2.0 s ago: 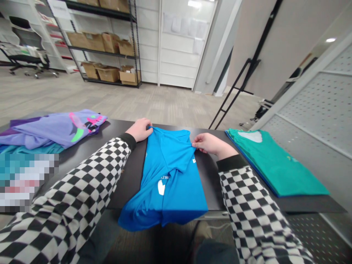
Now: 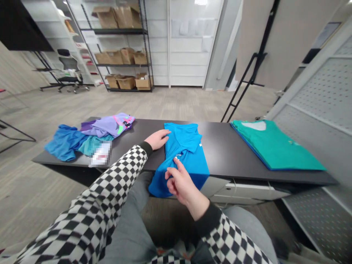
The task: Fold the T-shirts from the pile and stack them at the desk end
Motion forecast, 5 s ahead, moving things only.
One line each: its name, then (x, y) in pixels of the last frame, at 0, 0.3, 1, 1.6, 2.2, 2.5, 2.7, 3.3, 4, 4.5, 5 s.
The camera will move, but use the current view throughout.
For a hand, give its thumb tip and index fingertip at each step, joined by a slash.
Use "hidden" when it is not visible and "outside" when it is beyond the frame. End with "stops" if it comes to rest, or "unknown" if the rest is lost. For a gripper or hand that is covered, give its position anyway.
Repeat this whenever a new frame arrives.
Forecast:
left hand: (168, 137)/(172, 134) (172, 140)/(175, 134) (173, 138)/(176, 134) (173, 138)/(175, 133) (172, 138)/(175, 133) (172, 138)/(175, 133) (172, 138)/(175, 133) (172, 139)/(174, 136) (179, 149)/(183, 145) (183, 144)/(184, 146) (191, 140)/(192, 140)
right hand: (167, 168)/(174, 158) (166, 153)/(171, 158) (174, 152)/(176, 153) (171, 167)/(177, 161) (172, 174)/(175, 172) (172, 186)/(173, 182) (176, 190)/(179, 188) (183, 178)/(184, 188) (183, 176)/(185, 186) (188, 173)/(187, 185) (183, 174)/(185, 186)

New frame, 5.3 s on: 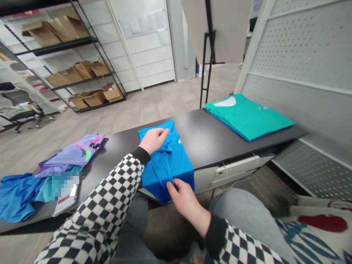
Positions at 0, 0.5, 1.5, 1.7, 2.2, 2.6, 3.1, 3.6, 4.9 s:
bright blue T-shirt with white logos: (167, 160) (168, 161) (167, 162) (166, 160) (165, 161) (165, 163) (170, 164) (171, 178) (162, 152)
left hand: (169, 131)/(167, 139) (174, 129)/(173, 130) (163, 130)/(165, 125) (151, 143)/(153, 138) (142, 171)/(147, 159) (150, 203)/(150, 197) (168, 206)/(165, 201) (167, 230)/(167, 222) (132, 129)/(140, 126)
right hand: (168, 182)/(174, 193) (166, 185)/(173, 195) (177, 195)/(176, 197) (170, 187)/(175, 196) (179, 180)/(182, 188) (189, 179)/(193, 183) (182, 206)/(184, 195) (187, 226)/(189, 215) (170, 117)/(167, 118)

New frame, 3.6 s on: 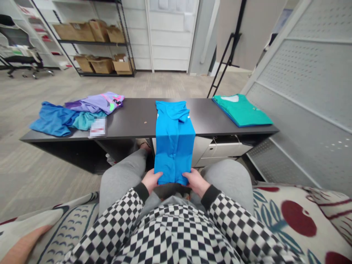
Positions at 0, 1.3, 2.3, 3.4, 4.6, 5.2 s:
bright blue T-shirt with white logos: (174, 142) (174, 119) (174, 120) (175, 130) (159, 117) (155, 117)
left hand: (166, 172)/(164, 170) (156, 94)/(160, 95) (163, 140)/(170, 133) (163, 100)/(162, 98) (141, 114)/(133, 117) (153, 125)/(145, 116)
right hand: (180, 173)/(181, 169) (188, 93)/(185, 93) (190, 138)/(181, 132) (185, 101)/(186, 105) (208, 112)/(205, 112) (201, 114)/(196, 113)

